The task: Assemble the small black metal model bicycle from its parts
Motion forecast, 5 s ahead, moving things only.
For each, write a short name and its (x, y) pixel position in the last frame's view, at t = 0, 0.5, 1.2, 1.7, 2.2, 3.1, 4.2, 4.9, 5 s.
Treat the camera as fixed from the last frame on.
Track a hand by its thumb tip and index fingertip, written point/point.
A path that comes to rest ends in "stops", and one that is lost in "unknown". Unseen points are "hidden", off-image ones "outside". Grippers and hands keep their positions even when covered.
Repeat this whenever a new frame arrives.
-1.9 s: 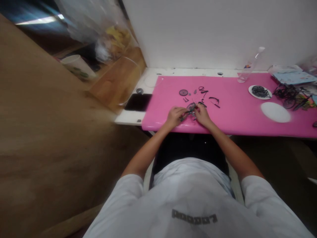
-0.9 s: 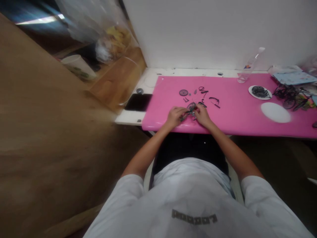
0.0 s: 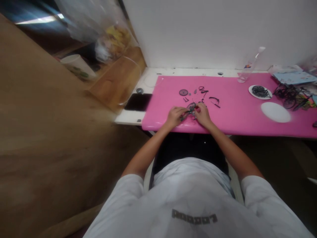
small black model bicycle frame with wheel: (189, 111) (189, 111) (190, 112) (189, 110) (188, 109) (183, 110) (179, 105) stops
left hand: (187, 114)/(189, 111) (187, 114)/(189, 112) (187, 113)/(189, 112) (184, 107)/(177, 96) (174, 102)/(184, 109) (185, 110)/(184, 108) (180, 103)/(180, 102) stops
right hand: (194, 110)/(193, 109) (195, 110)/(192, 111) (192, 106)/(193, 111) (193, 105)/(193, 105) (193, 105)/(193, 104) (188, 111)/(188, 109) (199, 106)/(196, 102) (208, 103)/(205, 97) (205, 103)/(204, 98)

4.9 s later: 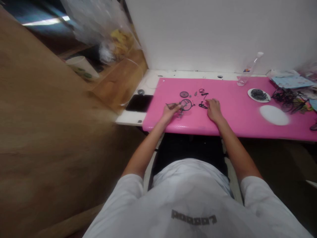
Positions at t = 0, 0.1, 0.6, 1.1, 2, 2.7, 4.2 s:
right hand: (208, 105)/(205, 100) (205, 105)/(204, 100) (205, 105)/(203, 105) (208, 105)/(205, 106) stops

